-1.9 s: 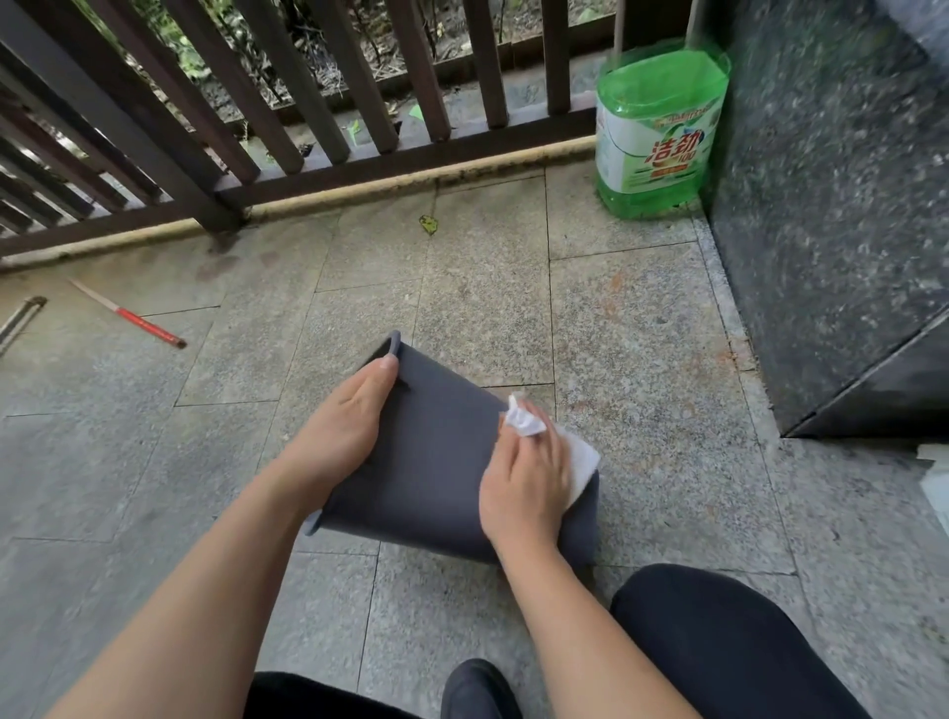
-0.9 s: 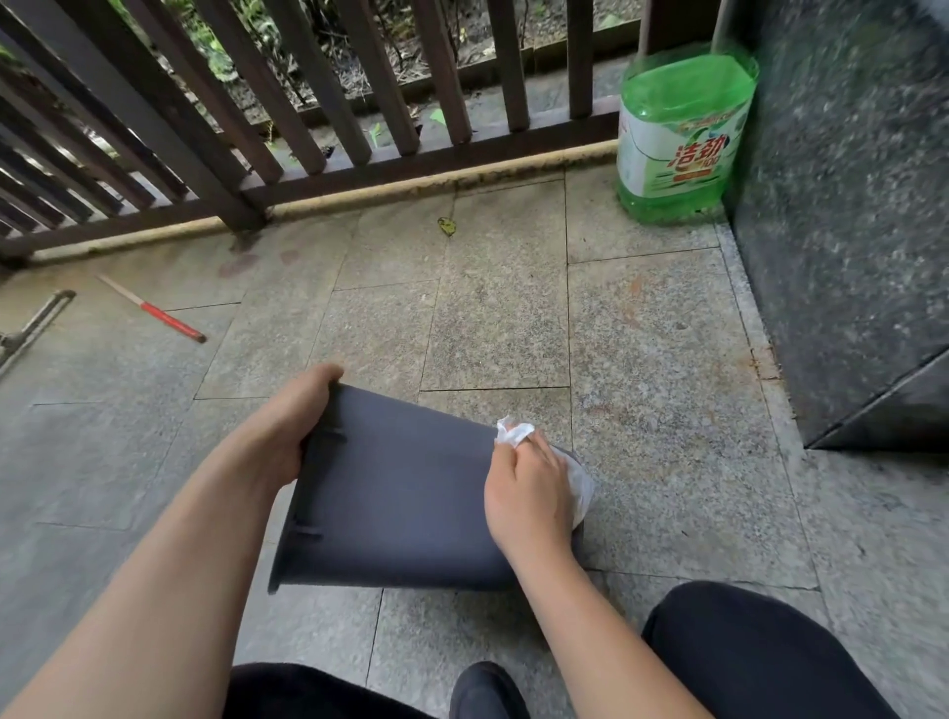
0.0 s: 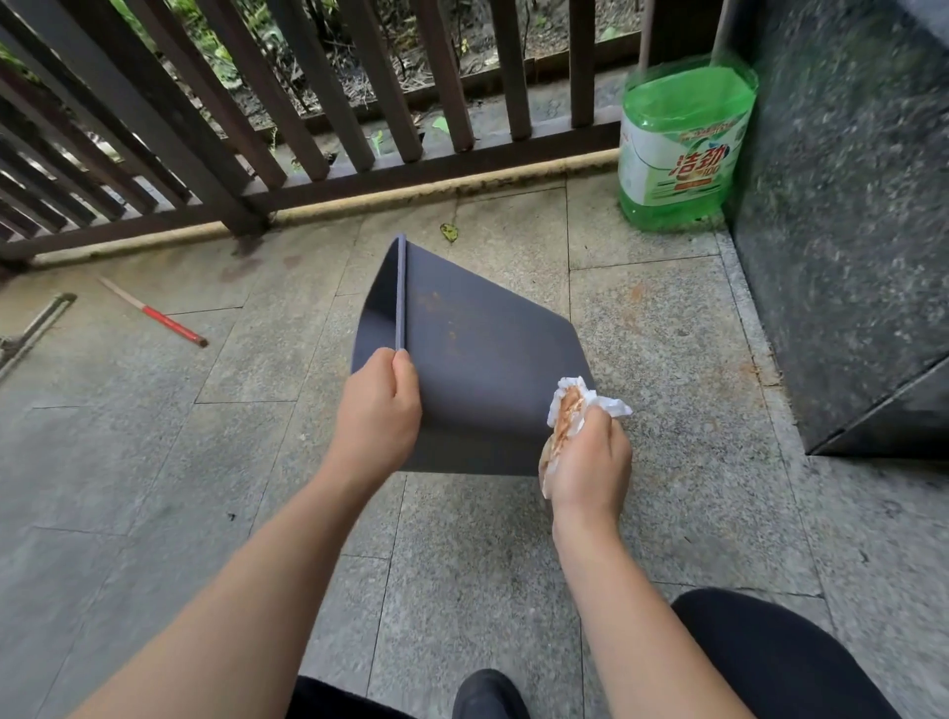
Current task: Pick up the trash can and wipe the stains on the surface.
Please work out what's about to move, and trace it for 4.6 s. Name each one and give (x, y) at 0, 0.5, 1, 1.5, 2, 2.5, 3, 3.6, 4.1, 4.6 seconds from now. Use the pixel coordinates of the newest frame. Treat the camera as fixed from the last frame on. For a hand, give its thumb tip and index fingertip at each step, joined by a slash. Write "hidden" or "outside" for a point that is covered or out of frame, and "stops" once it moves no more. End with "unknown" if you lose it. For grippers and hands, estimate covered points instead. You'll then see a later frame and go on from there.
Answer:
gray plastic trash can: (467, 368) (476, 402) (453, 454) (455, 444) (464, 445) (475, 451) (492, 446) (468, 439) (467, 430) (463, 457)
stained white tissue: (571, 422) (600, 438) (624, 452) (547, 504) (454, 447) (582, 508) (494, 417) (551, 372) (558, 385) (534, 494)
left hand: (396, 349)/(397, 392) (436, 405)/(430, 414) (362, 402)/(375, 426) (389, 388)/(412, 420) (403, 389)/(429, 425) (403, 388)/(431, 421) (438, 372)/(477, 395) (440, 377)/(469, 405) (434, 371)/(469, 402) (377, 390)/(398, 430)
right hand: (594, 412)/(558, 414) (628, 426)/(587, 418) (625, 461)/(593, 455) (501, 487)/(527, 453) (403, 459)/(400, 413) (557, 478)/(582, 473) (446, 408)/(447, 363) (547, 372)/(531, 396) (528, 354)/(512, 374) (488, 490)/(503, 446)

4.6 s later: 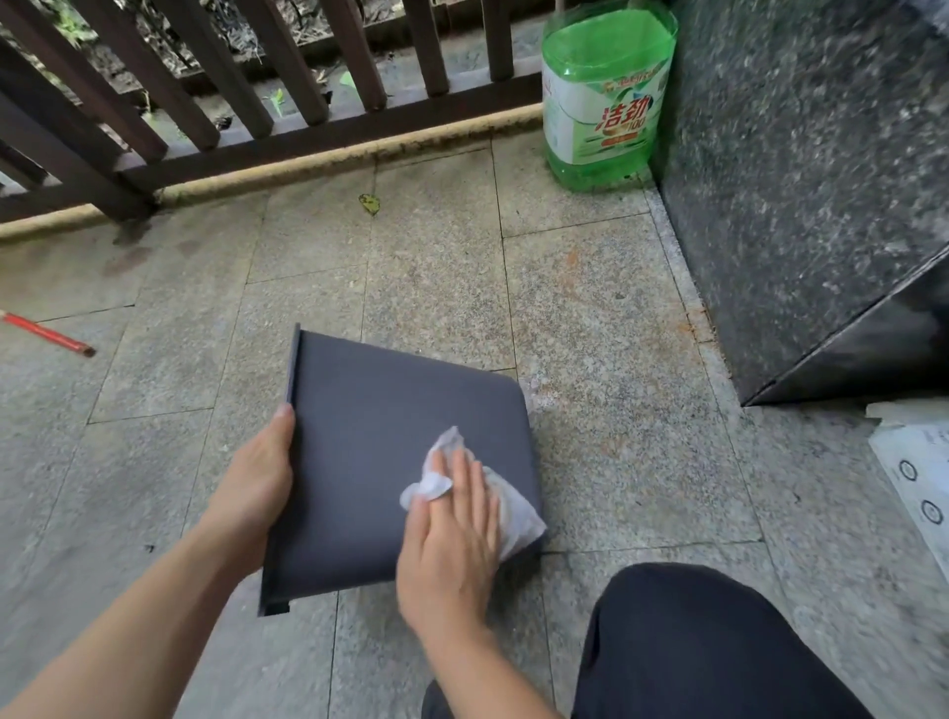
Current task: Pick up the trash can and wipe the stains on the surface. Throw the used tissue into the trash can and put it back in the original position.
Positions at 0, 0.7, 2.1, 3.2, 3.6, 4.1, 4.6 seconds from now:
gray plastic trash can: (397, 467) (401, 442) (408, 435) (510, 444) (514, 461) (514, 461) (534, 457)
stained white tissue: (482, 492) (489, 450) (541, 437) (702, 419) (564, 379) (557, 470) (557, 470)
left hand: (287, 401)/(323, 440) (332, 373)/(368, 409) (407, 342)/(437, 386) (628, 392)/(603, 420) (453, 334)/(463, 318) (408, 416)/(416, 386) (410, 437)/(418, 434)
right hand: (431, 495)/(444, 444) (431, 427)/(446, 384) (595, 426)/(560, 387) (757, 385)/(731, 366) (595, 314)/(584, 307) (578, 363)/(569, 346) (630, 448)/(625, 448)

